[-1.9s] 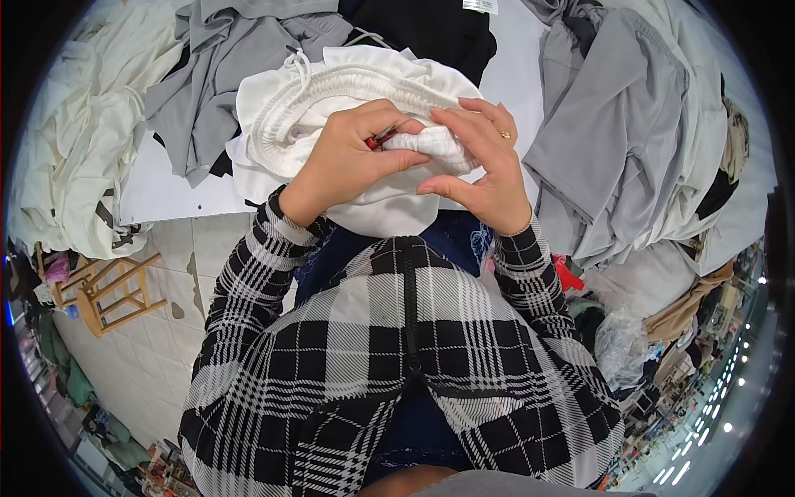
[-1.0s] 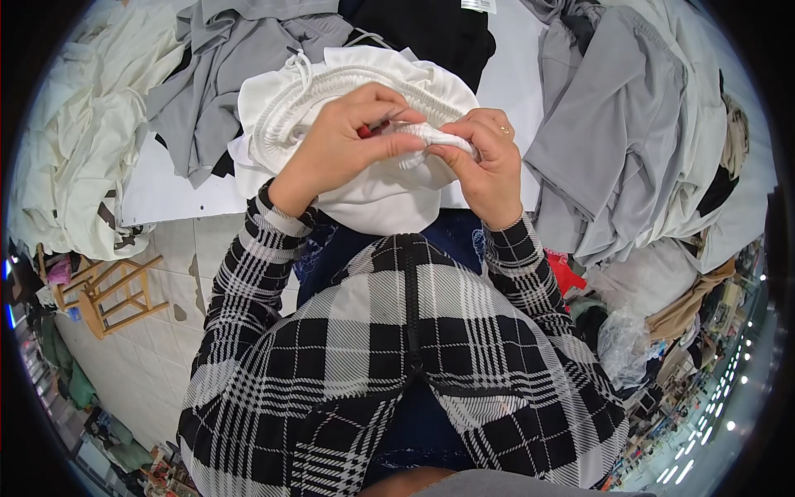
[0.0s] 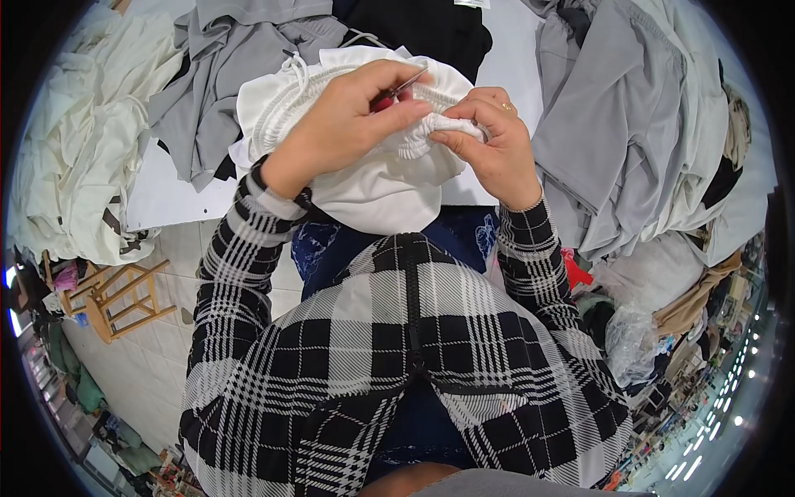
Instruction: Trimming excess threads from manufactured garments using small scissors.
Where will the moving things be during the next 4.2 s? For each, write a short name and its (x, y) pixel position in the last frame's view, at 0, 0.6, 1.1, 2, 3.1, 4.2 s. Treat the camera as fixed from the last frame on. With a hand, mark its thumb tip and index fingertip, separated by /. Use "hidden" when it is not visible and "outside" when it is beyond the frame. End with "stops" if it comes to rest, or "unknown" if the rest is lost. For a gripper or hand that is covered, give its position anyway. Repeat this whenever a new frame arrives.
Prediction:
small red thread snips: (390, 94) (393, 129) (383, 95) (398, 109) (398, 88) (405, 129)
left hand: (416, 116)/(425, 87) (398, 152)/(398, 111) (402, 122)/(401, 78) (425, 129)/(428, 115) (426, 108)/(423, 108) (423, 145)/(407, 121)

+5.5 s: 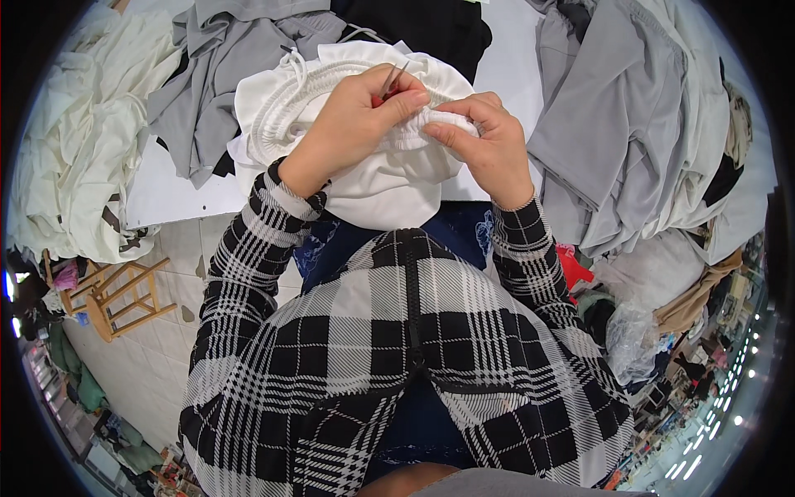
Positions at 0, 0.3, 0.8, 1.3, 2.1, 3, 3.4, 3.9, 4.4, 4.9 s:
small red thread snips: (386, 87) (412, 121) (399, 95) (398, 98) (415, 100) (393, 79) (400, 99) (407, 95) (402, 86) (422, 110)
left hand: (423, 105)/(417, 104) (429, 119)/(425, 102) (430, 101)/(425, 104) (417, 108)/(414, 75) (421, 117)/(416, 81) (420, 105)/(419, 67) (430, 117)/(435, 98) (440, 105)/(435, 101) (437, 89)/(428, 87) (445, 108)/(437, 98)
right hand: (429, 132)/(439, 115) (427, 133)/(440, 120) (430, 123)/(439, 99) (452, 100)/(450, 96) unknown

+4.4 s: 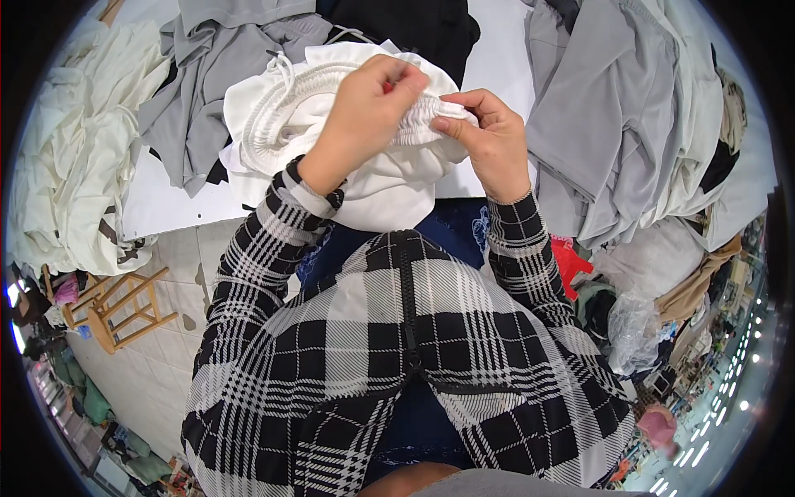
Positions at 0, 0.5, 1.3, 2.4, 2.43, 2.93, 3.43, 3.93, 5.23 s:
small red thread snips: (390, 84) (411, 108) (390, 86) (379, 116) (379, 117) (406, 115) (371, 86) (381, 120) (340, 122)
left hand: (426, 86)/(417, 84) (434, 104)/(426, 95) (422, 87)/(415, 88) (418, 133)/(416, 120) (418, 133)/(415, 120) (412, 121)/(417, 109) (403, 101)/(406, 76) (400, 138)/(397, 98) (385, 146)/(380, 134)
right hand: (437, 119)/(441, 105) (436, 116)/(442, 92) (444, 115)/(449, 83) (434, 130)/(431, 112) (435, 129)/(431, 112) (423, 130)/(431, 117) (425, 126)/(428, 114) (421, 128)/(426, 116) (409, 153)/(404, 119)

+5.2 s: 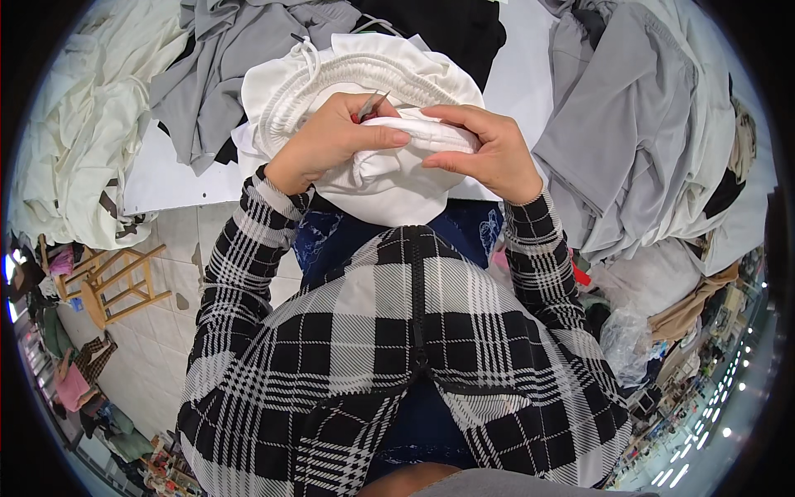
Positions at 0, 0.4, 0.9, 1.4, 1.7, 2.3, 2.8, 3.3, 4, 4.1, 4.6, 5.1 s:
small red thread snips: (364, 112) (365, 112) (367, 121) (397, 141) (383, 104) (380, 87) (386, 126) (394, 129) (370, 103) (374, 113) (371, 90) (350, 94)
left hand: (408, 141)/(403, 128) (407, 134)/(400, 129) (417, 151)/(414, 127) (423, 141)/(433, 118) (422, 113)/(416, 109) (414, 97)/(412, 72) (397, 146)/(400, 105) (405, 146)/(407, 107) (403, 123)/(399, 83) (409, 129)/(406, 91) (413, 94)/(407, 89) (394, 116)/(400, 89)
right hand: (431, 151)/(429, 116) (430, 148)/(434, 128) (438, 148)/(438, 130) (434, 145)/(438, 127) (430, 140)/(435, 126) (433, 135)/(435, 124) (432, 141)/(437, 126) (434, 143)/(440, 129) (438, 138)/(443, 125) (439, 138)/(443, 126) (437, 144)/(441, 126) (448, 136)/(457, 100)

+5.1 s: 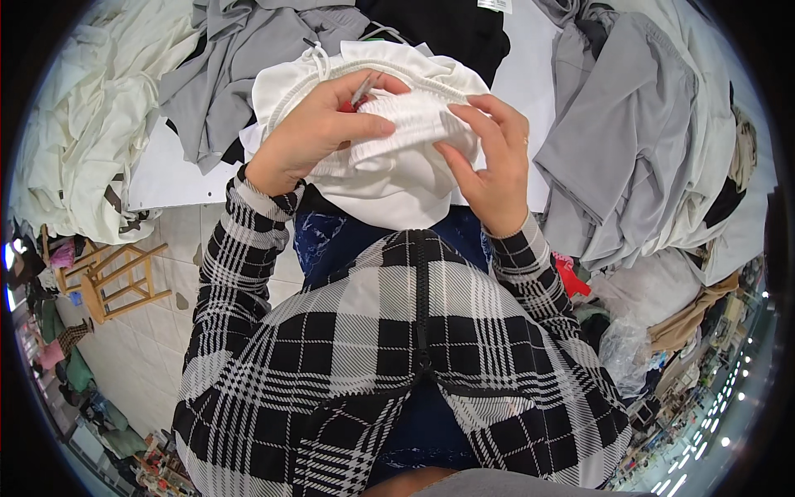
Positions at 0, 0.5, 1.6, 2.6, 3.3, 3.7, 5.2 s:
white drawstring shorts: (383, 137) (369, 138) (380, 125) (381, 128) (378, 127) (366, 120) (351, 129)
small red thread snips: (355, 98) (359, 126) (351, 172) (373, 167) (360, 101) (358, 96) hidden
left hand: (397, 121)/(403, 95) (395, 143)/(399, 122) (356, 150)/(371, 136) (378, 162)/(381, 150) (363, 105)/(359, 92) (363, 99)/(356, 90) (406, 104)/(398, 67)
right hand: (449, 141)/(459, 106) (445, 117)/(433, 123) (477, 89)/(441, 79) (484, 106)/(459, 91) (433, 125)/(417, 82) (273, 61)/(262, 22) (199, 433)/(194, 436)

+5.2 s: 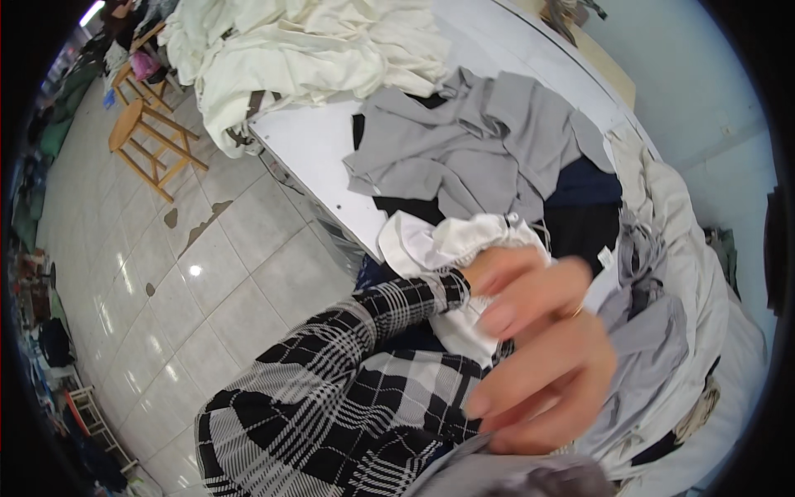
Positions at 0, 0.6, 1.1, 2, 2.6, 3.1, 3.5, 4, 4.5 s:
white drawstring shorts: (472, 267) (488, 269) (494, 272) (489, 277) (491, 260) (482, 246) (466, 255) (497, 291) (494, 286)
left hand: (516, 283)/(533, 259) (524, 281)/(541, 260) (530, 285)/(538, 267) (532, 279)/(534, 265) (522, 275)/(531, 256) (517, 274)/(529, 254) (523, 268)/(527, 250) (523, 273)/(530, 255) (523, 277)/(534, 258)
right hand: (484, 432)/(495, 432) (466, 480)/(461, 469) (389, 465)/(381, 462) (405, 377)/(405, 376) (508, 453)/(518, 469) (525, 449)/(542, 465) outside (617, 344)/(627, 336) (598, 333)/(600, 321)

